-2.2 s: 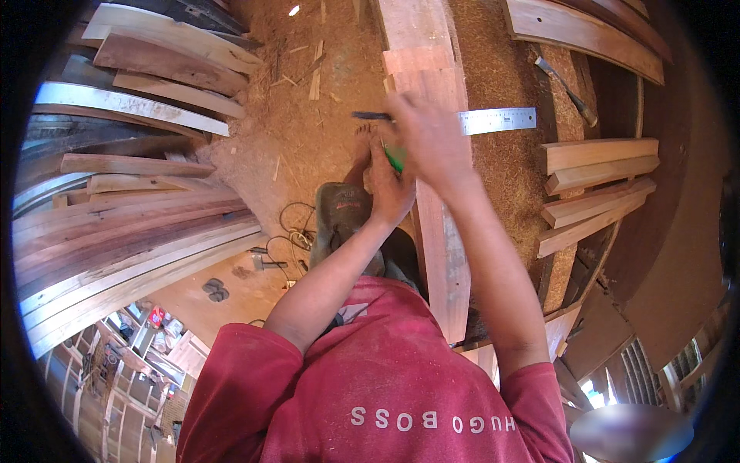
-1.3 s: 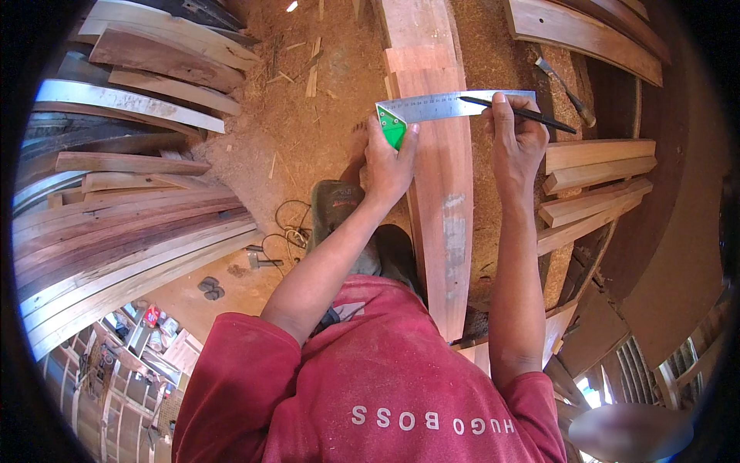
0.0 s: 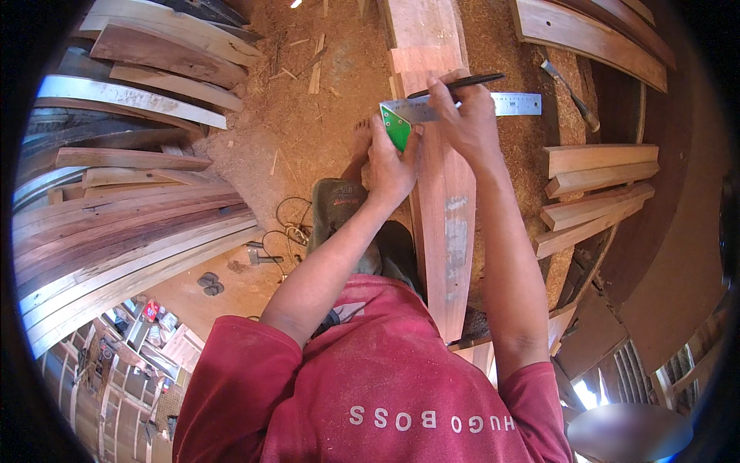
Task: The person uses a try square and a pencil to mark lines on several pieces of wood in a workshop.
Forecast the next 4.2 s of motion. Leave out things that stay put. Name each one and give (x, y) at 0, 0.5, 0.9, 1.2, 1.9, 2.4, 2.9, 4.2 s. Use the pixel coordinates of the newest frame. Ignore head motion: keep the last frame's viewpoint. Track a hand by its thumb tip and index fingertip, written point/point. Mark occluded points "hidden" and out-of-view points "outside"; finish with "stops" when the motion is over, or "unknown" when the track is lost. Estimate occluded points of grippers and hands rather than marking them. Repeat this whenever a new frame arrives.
try square with green handle: (421, 112) (436, 108) (423, 110) (435, 108) (347, 30) outside (455, 6) (441, 321)
black pencil: (456, 84) (470, 84) (453, 81) (550, 97) (433, 344) (429, 335) (459, 330) (425, 358)
reddish wooden plank with grey patch: (445, 197) (445, 197) (445, 197) (445, 197) (445, 197) (439, 244) (444, 245) (442, 280)
left hand: (418, 128)/(398, 122) (417, 129)/(395, 118) (417, 130)/(395, 115) (416, 127)/(398, 121) (383, 38)/(355, 34) (408, 38)/(386, 26) (455, 35)/(438, 16) (453, 313)/(470, 302)
right hand: (435, 82)/(440, 90) (457, 83)/(469, 82) (427, 79)/(435, 90) (534, 89)/(534, 97) (435, 337)/(428, 335) (427, 334)/(422, 330) (458, 327)/(451, 325) (435, 358)/(434, 344)

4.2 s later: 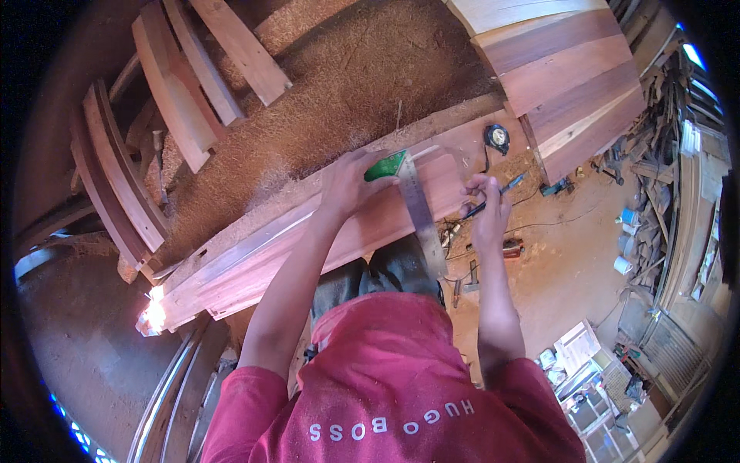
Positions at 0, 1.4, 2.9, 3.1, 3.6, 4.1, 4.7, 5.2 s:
try square with green handle: (414, 197) (423, 186) (424, 186) (424, 187) (425, 189) (425, 190) (319, 180) (243, 303)
black pencil: (494, 196) (467, 201) (463, 199) (461, 198) (478, 244) (464, 175) (498, 156) (255, 250)
left hand: (395, 185)/(382, 153) (413, 186)/(397, 159) (410, 186)/(396, 159) (409, 186)/(396, 159) (408, 183)/(395, 157) (408, 183)/(395, 156) (331, 212)/(306, 212) (271, 286)/(249, 279)
right hand: (494, 179)/(473, 180) (448, 194)/(453, 186) (444, 191)/(449, 182) (443, 191)/(448, 182) (460, 235)/(463, 227) (441, 184)/(444, 178) (473, 153)/(457, 145) (255, 268)/(252, 261)

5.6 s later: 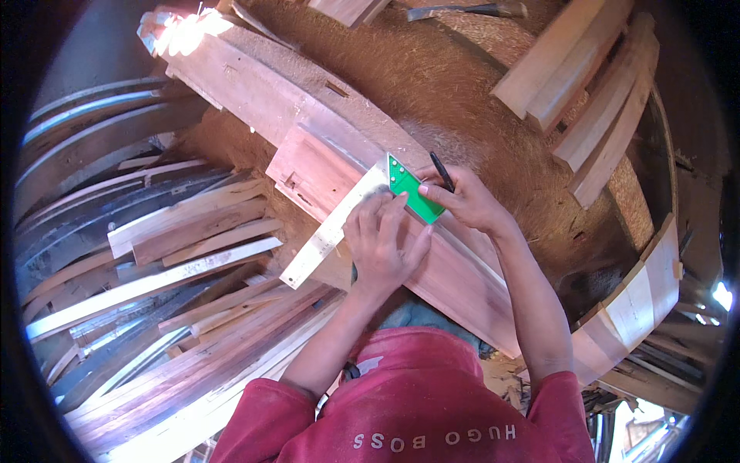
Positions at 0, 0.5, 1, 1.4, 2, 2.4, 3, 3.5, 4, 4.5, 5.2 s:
try square with green handle: (358, 199) (341, 205) (339, 198) (336, 196) (336, 195) (336, 194) (329, 218) (319, 227) (315, 230) (345, 201) (485, 310)
black pencil: (443, 172) (421, 164) (418, 166) (413, 165) (412, 165) (412, 163) (359, 151) (315, 190) (302, 197) (411, 73) (544, 329)
reddish wooden plank with grey patch: (422, 257) (422, 257) (422, 257) (422, 257) (422, 257) (422, 257) (422, 257) (422, 257) (422, 257) (422, 257) (414, 242)
left hand: (425, 231)/(401, 193) (429, 209)/(402, 171) (431, 209)/(399, 166) (424, 205)/(395, 168) (423, 203)/(396, 166) (425, 203)/(397, 167) (426, 205)/(391, 169) (427, 192)/(395, 165) (420, 181)/(380, 155) (434, 203)/(402, 162) (459, 284)/(468, 250)
right hand: (420, 192)/(414, 180) (403, 191)/(399, 183) (402, 189)/(398, 180) (397, 191)/(392, 181) (397, 191)/(392, 179) (399, 186)/(398, 182) (338, 163)/(341, 160) (305, 201)/(312, 189) (297, 206)/(300, 197) (382, 94)/(393, 94) (526, 328)/(523, 317)

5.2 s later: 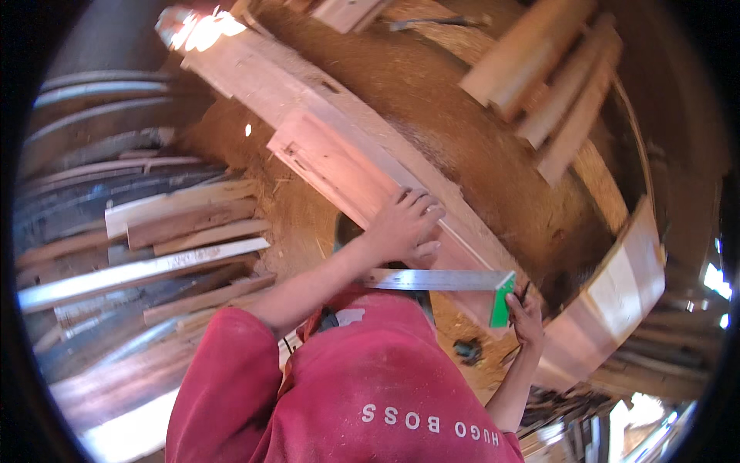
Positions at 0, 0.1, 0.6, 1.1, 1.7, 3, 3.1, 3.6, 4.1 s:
try square with green handle: (462, 280) (466, 307) (435, 347) (418, 325) (375, 307) (349, 314) (355, 321) (460, 314) (493, 293)
black pencil: (524, 294) (525, 330) (424, 387) (413, 359) (373, 353) (329, 359) (327, 362) (418, 340) (459, 306)
reddish wooden plank with grey patch: (387, 208) (401, 225) (444, 234) (394, 204) outside outside outside outside outside
left hand: (432, 245)/(437, 211) (422, 262)/(446, 222) (408, 237)/(467, 216) (403, 241)/(414, 215) (354, 5)/outside (339, 16)/outside (343, 10)/outside (432, 253)/(468, 236) (445, 293)/(483, 301)
right hand: (505, 293)/(501, 285) (509, 330)/(505, 322) (429, 378)/(427, 376) (408, 353)/(405, 353) (368, 343)/(365, 343) (330, 346)/(330, 344) (335, 351)/(334, 349) (426, 336)/(424, 331) (469, 300)/(471, 295)

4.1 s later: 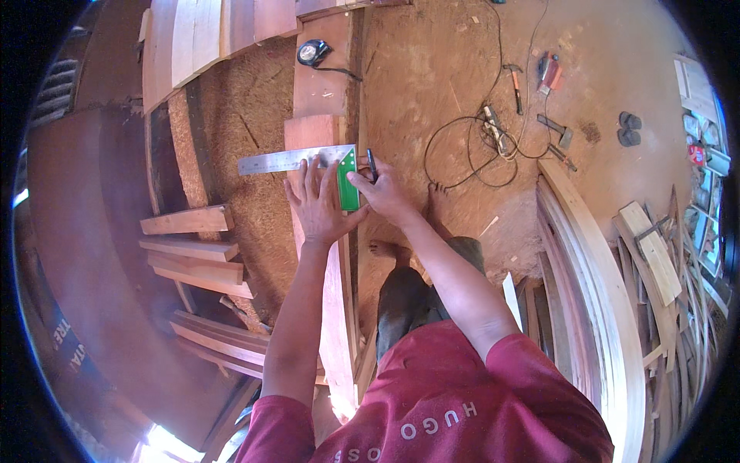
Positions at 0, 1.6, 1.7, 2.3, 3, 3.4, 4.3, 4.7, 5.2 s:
try square with green handle: (318, 157) (317, 154) (317, 154) (313, 154) (303, 153) (312, 154) (313, 153) (312, 140) (312, 140)
black pencil: (372, 166) (368, 165) (368, 166) (409, 126) (296, 131) (349, 126) (430, 139) (453, 150) (445, 145)
left hand: (365, 203)/(334, 161) (362, 200)/(329, 158) (362, 200)/(329, 158) (364, 201)/(333, 157) (371, 202)/(337, 161) (371, 202)/(339, 158) (367, 201)/(337, 158) (364, 187)/(334, 144) (364, 185)/(332, 143)
right hand: (348, 175)/(348, 166) (345, 177)/(345, 173) (345, 177)/(345, 174) (402, 107)/(392, 118) (284, 142)/(292, 134) (332, 133)/(343, 128) (421, 141)/(424, 135) (445, 151)/(448, 145) (436, 146)/(439, 141)

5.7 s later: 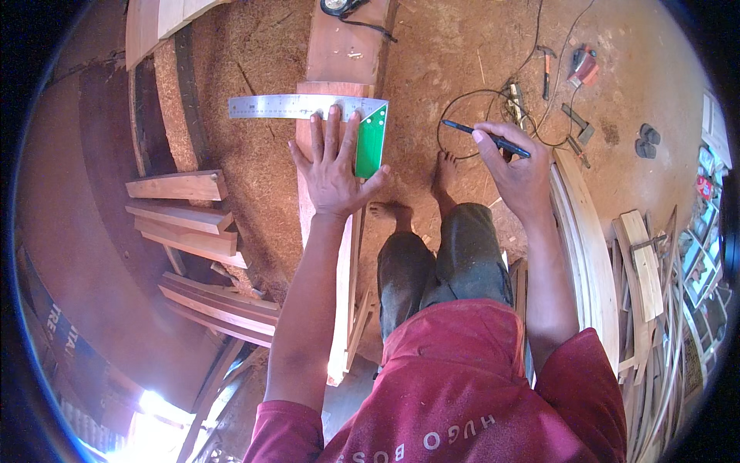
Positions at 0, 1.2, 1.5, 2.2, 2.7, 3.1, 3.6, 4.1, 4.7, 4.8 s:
try square with green handle: hidden (312, 105) (322, 106) (325, 107) (354, 146) (302, 311) (361, 321) (361, 309) (333, 299) (331, 302)
black pencil: (487, 138) (317, 82) (389, 93) (427, 100) (507, 207) (369, 244) (332, 256) (318, 216) (300, 241) (299, 250)
plain reddish wooden plank: (343, 237) (343, 237) (343, 237) (343, 237) (343, 237) (331, 242) (329, 277) (331, 273) (335, 263) (335, 265)
right hand: (477, 137)/(479, 128) (300, 93)/(307, 85) (371, 99)/(381, 92) (408, 103)/(416, 97) (491, 204)/(495, 204) (360, 255)/(357, 246) (337, 264)/(329, 263) (326, 222)/(317, 224) (307, 246)/(307, 239) (308, 255)/(307, 249)

